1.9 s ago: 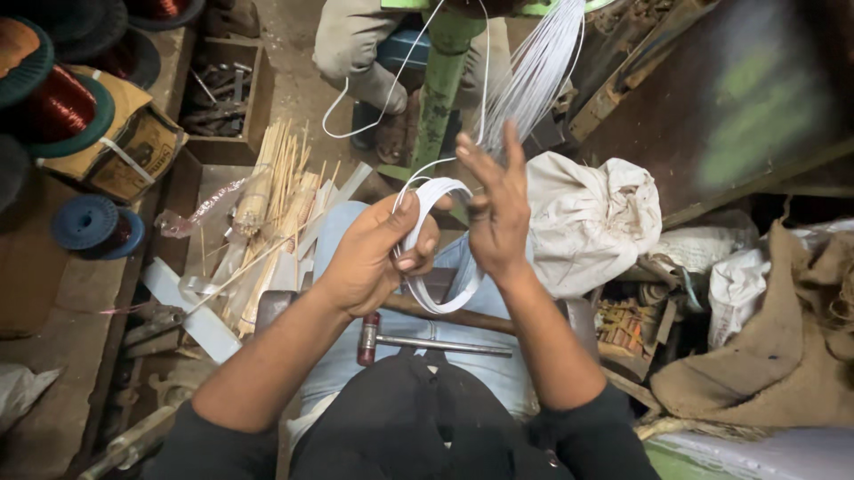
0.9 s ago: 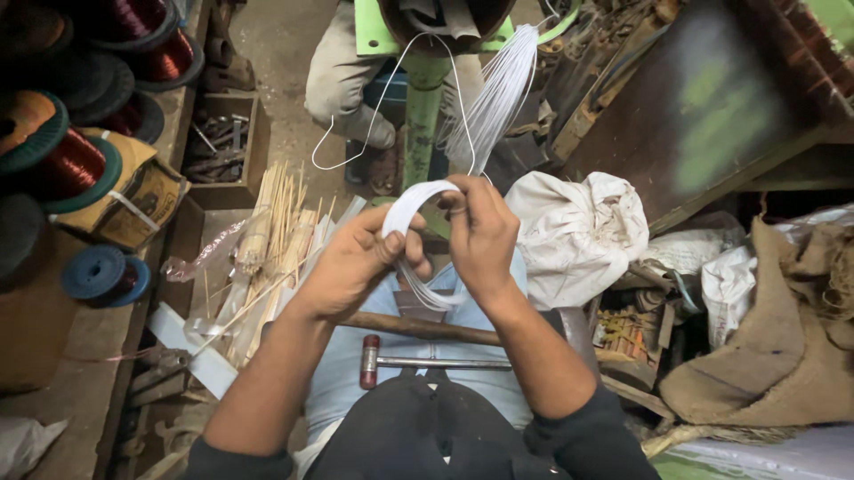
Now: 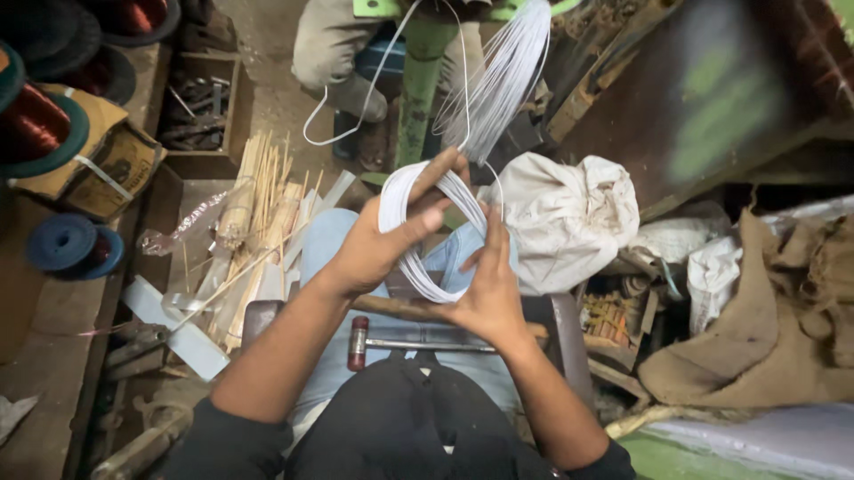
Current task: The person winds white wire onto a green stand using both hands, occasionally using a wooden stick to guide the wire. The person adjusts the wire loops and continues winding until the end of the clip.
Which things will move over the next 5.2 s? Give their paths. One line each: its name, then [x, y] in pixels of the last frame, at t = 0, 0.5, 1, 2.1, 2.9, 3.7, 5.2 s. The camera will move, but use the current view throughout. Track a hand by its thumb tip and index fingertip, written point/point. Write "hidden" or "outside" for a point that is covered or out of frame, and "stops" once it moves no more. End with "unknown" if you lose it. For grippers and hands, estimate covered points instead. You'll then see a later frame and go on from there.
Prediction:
white wire coil: [432, 232] [434, 232] [439, 221] [410, 212] [422, 210] [437, 184] [458, 114]
left hand: [432, 212]/[447, 152] [405, 198]/[443, 166] [382, 178]/[431, 136] [383, 164]/[413, 148] [379, 148]/[426, 135] [413, 121]/[449, 85] [446, 43]/[493, 45]
right hand: [423, 307]/[501, 208] [453, 281]/[483, 262] [427, 303]/[470, 244] [453, 179]/[462, 126] [452, 141]/[453, 133] [463, 148]/[469, 124] [444, 188]/[499, 101]

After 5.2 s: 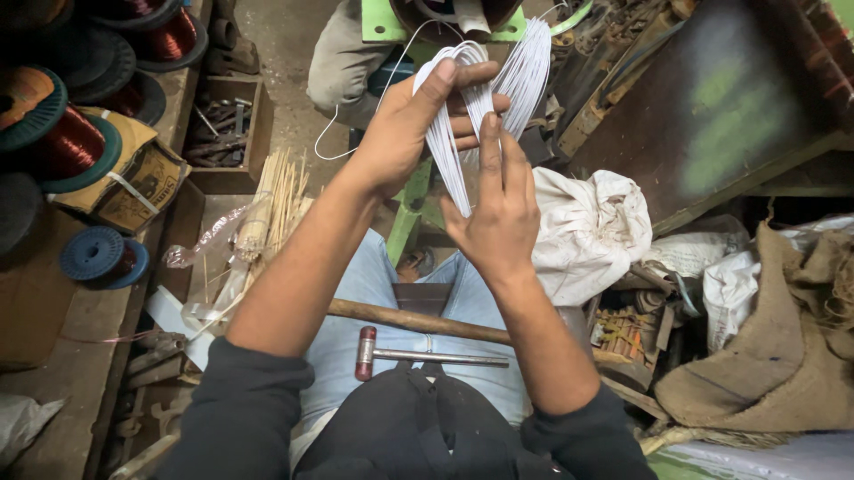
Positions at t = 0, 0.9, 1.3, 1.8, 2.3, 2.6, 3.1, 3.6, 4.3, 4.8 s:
white wire coil: [458, 131] [430, 198] [432, 208] [426, 207] [427, 211] [427, 212] [443, 185] [465, 143] [475, 118] [483, 104]
left hand: [443, 65]/[491, 66] [408, 183]/[424, 128] [412, 190]/[429, 137] [410, 189]/[429, 139] [413, 190]/[432, 144] [410, 188]/[431, 142] [428, 124]/[469, 100] [454, 55]/[493, 49] [462, 8]/[504, 16] [471, 32]/[501, 18]
right hand: [447, 201]/[496, 118] [580, 222]/[580, 227] [555, 226]/[561, 225] [552, 228]/[558, 227] [550, 230]/[556, 228] [550, 230]/[555, 228] [526, 201]/[547, 158] [487, 159]/[495, 102] [509, 125]/[509, 66] [515, 110]/[508, 47]

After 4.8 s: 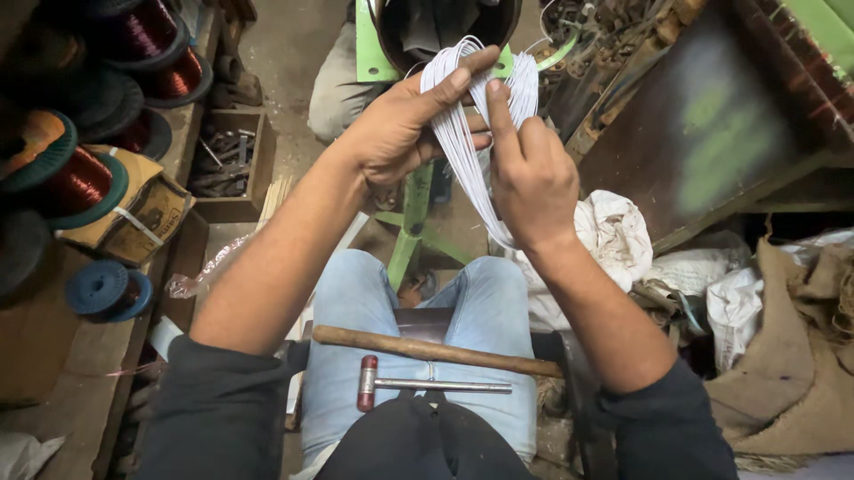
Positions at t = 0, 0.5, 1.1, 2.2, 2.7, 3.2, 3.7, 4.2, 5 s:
white wire coil: [472, 140] [463, 132] [462, 107] [460, 101] [459, 107] [465, 108] [461, 121] [468, 100] [471, 101]
left hand: [457, 76]/[486, 59] [419, 47]/[458, 76] [442, 120]/[456, 68] [446, 91]/[438, 54] [440, 82]/[435, 59] [436, 87]/[443, 58] [432, 81]/[428, 69] [435, 57]/[431, 50] [441, 79]/[433, 72]
right hand: [504, 143]/[494, 87] [483, 124]/[487, 67] [473, 86]/[478, 48] [474, 68]/[482, 66] [479, 65]/[480, 60] [475, 92]/[478, 42] [487, 82]/[478, 51] [486, 60]/[488, 51] [491, 77]/[483, 32]

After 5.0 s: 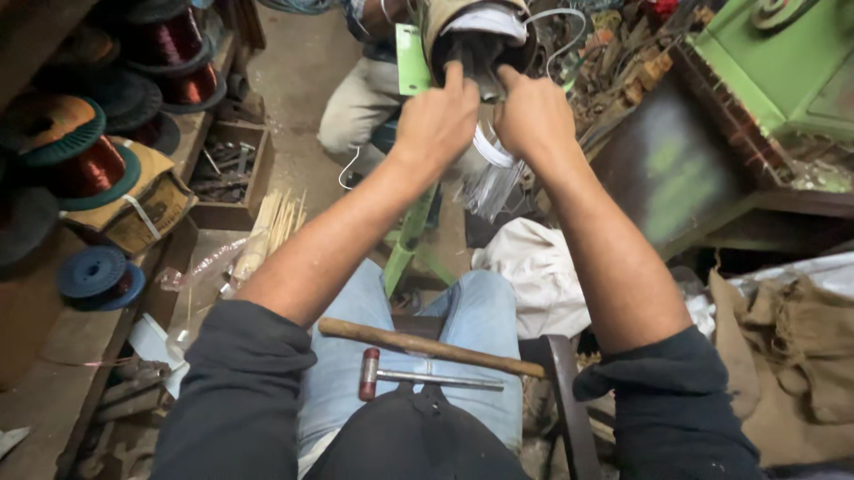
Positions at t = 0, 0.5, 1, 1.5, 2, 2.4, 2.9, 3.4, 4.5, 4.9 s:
white wire coil: [488, 120] [485, 114] [482, 123] [479, 107] [469, 110] [466, 103] [470, 112] [476, 110] [488, 100] [488, 106]
left hand: [467, 99]/[461, 94] [464, 87]/[460, 82] [465, 106]/[457, 99] [460, 106]/[462, 83] [455, 68]/[420, 16] [457, 71]/[428, 11] [462, 109]/[465, 78] [471, 95]/[452, 97] [456, 92]/[453, 93] [455, 100]/[453, 97]
right hand: [507, 102]/[503, 68] [500, 92]/[500, 76] [507, 109]/[503, 81] [497, 97]/[505, 89] [491, 103]/[497, 92] [489, 104]/[494, 92] [483, 110]/[498, 75] [491, 103]/[500, 78] [501, 97]/[507, 77] [502, 106]/[501, 67]

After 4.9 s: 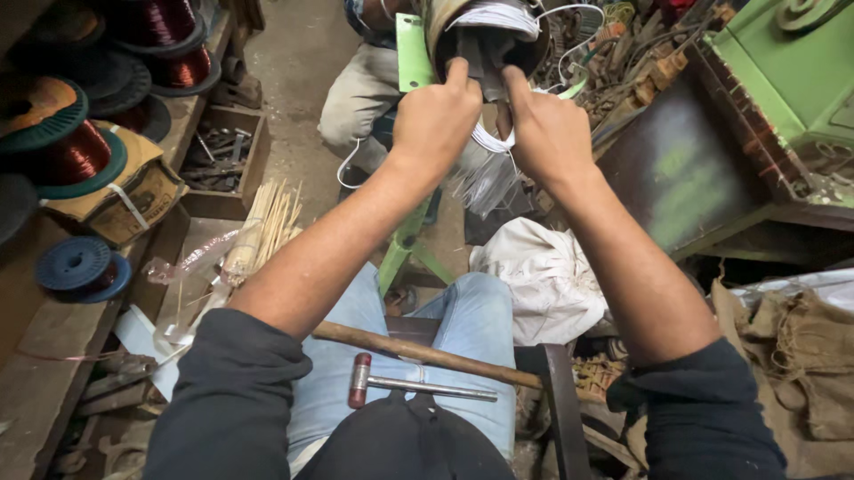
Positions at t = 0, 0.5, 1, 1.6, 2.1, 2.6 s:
right hand: [508, 108]/[509, 65] [498, 113]/[530, 87] [495, 102]/[519, 86] [510, 117]/[512, 70] [500, 107]/[511, 76] [494, 99]/[513, 80]

